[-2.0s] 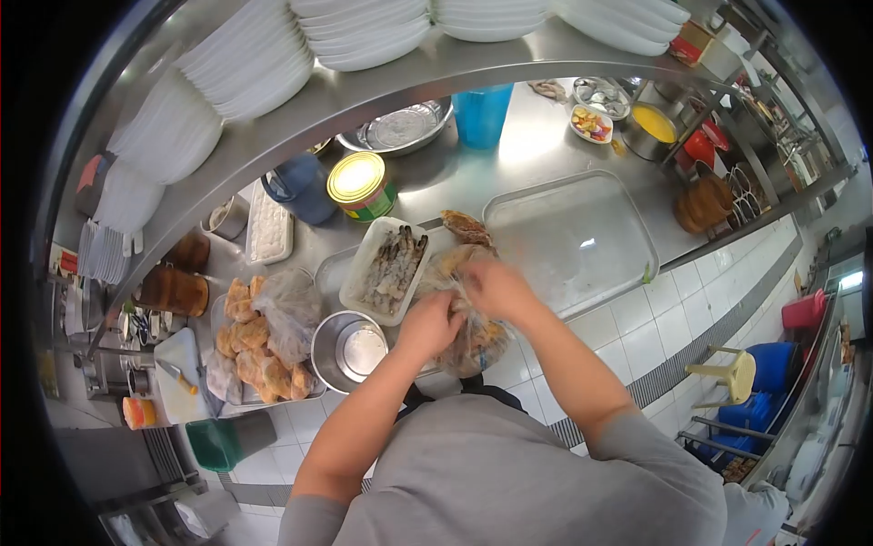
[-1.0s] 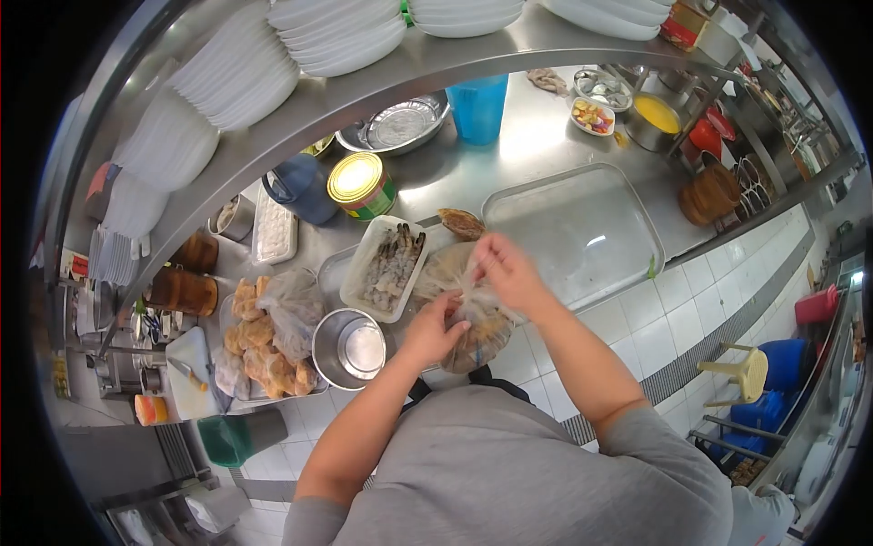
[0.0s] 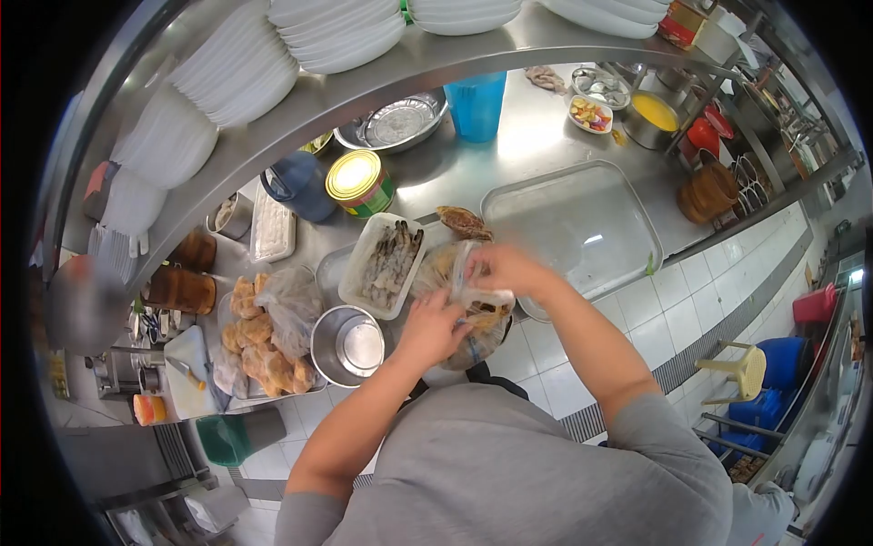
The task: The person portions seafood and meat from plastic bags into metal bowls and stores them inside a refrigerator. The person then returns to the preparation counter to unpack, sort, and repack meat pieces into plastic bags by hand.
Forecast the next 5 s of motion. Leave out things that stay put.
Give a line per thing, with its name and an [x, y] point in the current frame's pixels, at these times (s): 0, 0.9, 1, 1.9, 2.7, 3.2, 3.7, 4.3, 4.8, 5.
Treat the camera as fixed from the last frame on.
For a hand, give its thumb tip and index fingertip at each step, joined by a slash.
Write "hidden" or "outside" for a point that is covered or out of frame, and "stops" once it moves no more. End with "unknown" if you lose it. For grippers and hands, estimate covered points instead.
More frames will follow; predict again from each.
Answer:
clear plastic bag of meat: [467, 307] [458, 304] [458, 303] [454, 300] [458, 301] [464, 292] [460, 291] [452, 304] [412, 318] [412, 318]
wrapped yellow-brown meat piece: hidden hidden hidden hidden hidden hidden [464, 296] [405, 325] [359, 342] [360, 344]
handful of wrapped yellow-brown meat: hidden hidden hidden hidden hidden hidden [482, 282] [472, 284] [444, 280] [390, 315]
left hand: [466, 327]/[460, 309] [441, 329]/[433, 354] [431, 323]/[426, 346] [479, 333]/[467, 304] [425, 236]/[441, 221] [474, 323]/[464, 286] [479, 338]/[471, 305] [411, 350]/[407, 315] [374, 360]/[353, 343] [367, 356]/[347, 334]
right hand: [480, 274]/[462, 255] [473, 330]/[477, 327] [482, 327]/[488, 323] [471, 300]/[475, 297] [513, 333]/[529, 329] [483, 288]/[471, 268] [495, 292]/[478, 266] [486, 286]/[470, 257] [450, 299]/[445, 251] [400, 329]/[390, 287]

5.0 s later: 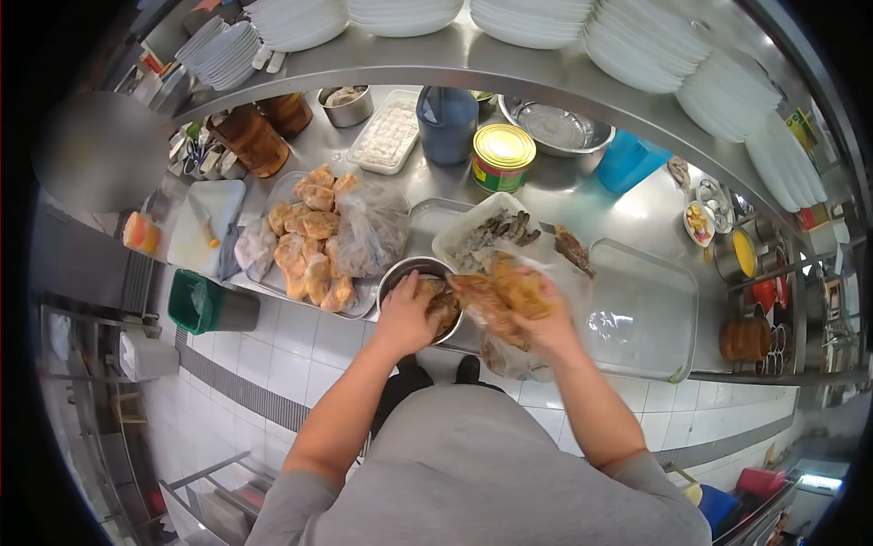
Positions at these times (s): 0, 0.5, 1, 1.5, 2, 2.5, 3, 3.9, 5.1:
clear plastic bag of meat: [535, 325] [535, 325] [535, 325] [547, 300] [544, 310] [541, 310] [524, 312] [534, 309] [531, 313]
wrapped yellow-brown meat piece: [436, 302] [427, 320] hidden hidden hidden hidden hidden hidden hidden
handful of wrapped yellow-brown meat: [502, 296] [426, 286] [426, 286] [430, 296] [430, 296] [430, 296] hidden hidden hidden
wrapped yellow-brown meat piece: hidden hidden hidden hidden [511, 315] [513, 314] [432, 285] hidden hidden
wrapped yellow-brown meat piece: hidden hidden hidden hidden hidden hidden [543, 318] [430, 294] [430, 294]
left hand: [437, 317]/[427, 285] [410, 307]/[392, 283] [404, 321]/[398, 307] [530, 344]/[544, 336] [500, 338]/[502, 326] [497, 326]/[482, 305] [441, 322]/[435, 300] [418, 318]/[414, 283] [481, 370]/[491, 338]
right hand: [503, 314]/[515, 272] [433, 294]/[438, 260] [403, 296]/[404, 292] [541, 327]/[544, 304] [538, 317]/[537, 294] [549, 293]/[551, 292] [539, 283]/[533, 270] [531, 333]/[533, 318] [549, 341]/[563, 294]

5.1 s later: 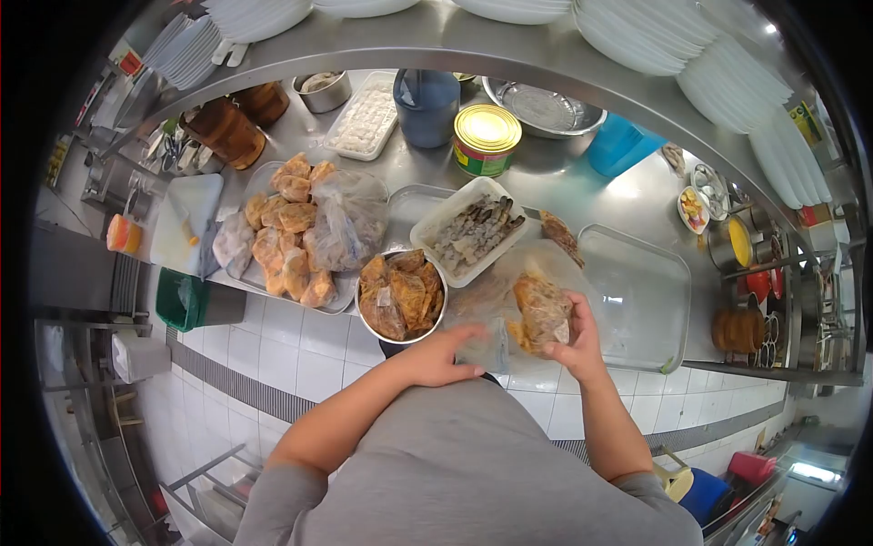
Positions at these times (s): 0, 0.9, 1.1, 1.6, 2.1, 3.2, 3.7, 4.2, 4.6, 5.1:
round steel bowl: [401, 295] [399, 288] [402, 295] [400, 297] [402, 298] [322, 276] [256, 151] [282, 137] [284, 125] [284, 125]
wrapped brown meat piece: [561, 236] [561, 236] [561, 236] [561, 228] [423, 253] [314, 252] hidden hidden hidden hidden
wrapped yellow-brown meat piece: [542, 311] [399, 275] [406, 296] [406, 296] [406, 296] hidden hidden hidden hidden hidden
left hand: [463, 368]/[473, 334] [392, 298]/[382, 272] [384, 302]/[368, 271] [361, 313]/[349, 299] [395, 306]/[379, 269] [312, 280]/[318, 280] [241, 163]/[249, 160] [264, 140]/[267, 142] [304, 174]/[304, 162] [494, 311]/[506, 284]
right hand: [533, 340]/[548, 289] [400, 294]/[415, 256] [456, 255]/[472, 217] [564, 233]/[574, 227] [441, 262]/[439, 227] [306, 282]/[308, 213] [392, 261]/[414, 228] [533, 330]/[544, 322] [522, 266]/[536, 250] [522, 299]/[529, 271]

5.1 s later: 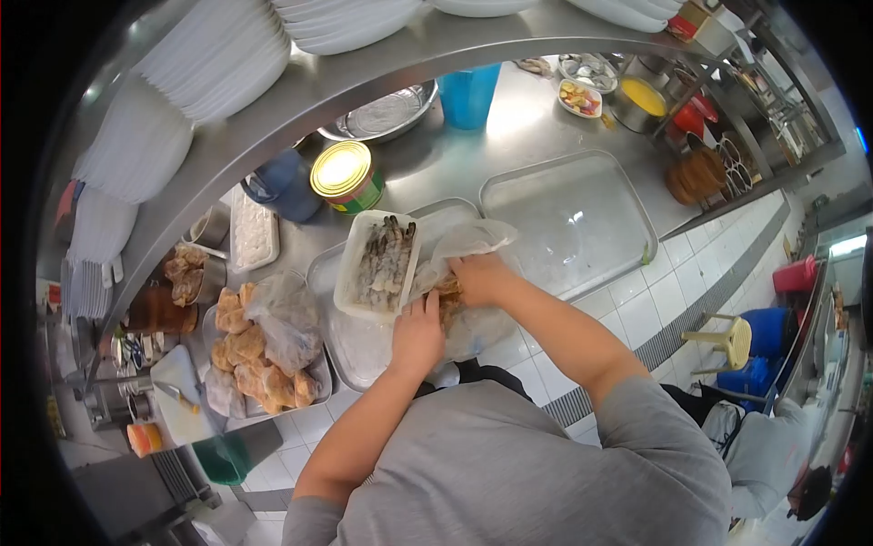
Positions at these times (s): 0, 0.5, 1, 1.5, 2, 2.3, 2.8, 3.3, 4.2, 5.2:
clear plastic bag of meat: [467, 293] [460, 303] [472, 284] [462, 307] [456, 314] [457, 311] [458, 332] [421, 367] [254, 511] [227, 534]
left hand: [439, 320]/[433, 292] [437, 337]/[430, 319] [446, 301]/[433, 273] [438, 313]/[413, 283] [425, 367]/[402, 326] [415, 363]/[403, 356] [421, 339]/[417, 328] [432, 354]/[408, 323] [286, 507]/[257, 487] [221, 535]/[215, 529]
right hand: [460, 292]/[452, 263] [453, 282]/[443, 265] [490, 309]/[468, 287] [472, 302]/[466, 270] [476, 318]/[469, 276] [480, 263]/[483, 217] [459, 278]/[465, 274] [331, 421]/[323, 409] [181, 544]/[181, 538] outside

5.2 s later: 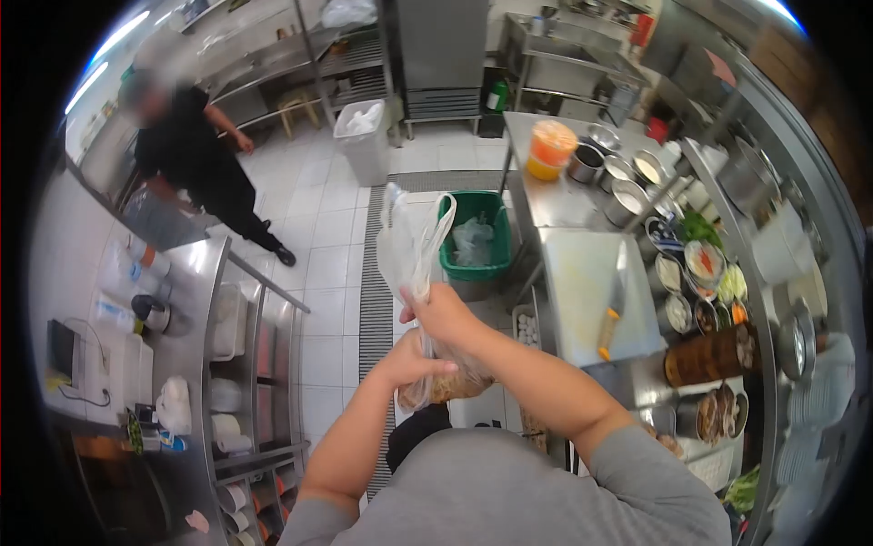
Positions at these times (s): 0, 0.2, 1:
clear plastic bag of meat: [434, 334] [385, 278] [381, 145]
left hand: [450, 354]/[452, 322] [403, 299]/[401, 269] [386, 122]/[381, 105]
right hand: [401, 292]/[408, 305] [353, 234]/[358, 252] [381, 112]/[381, 115]

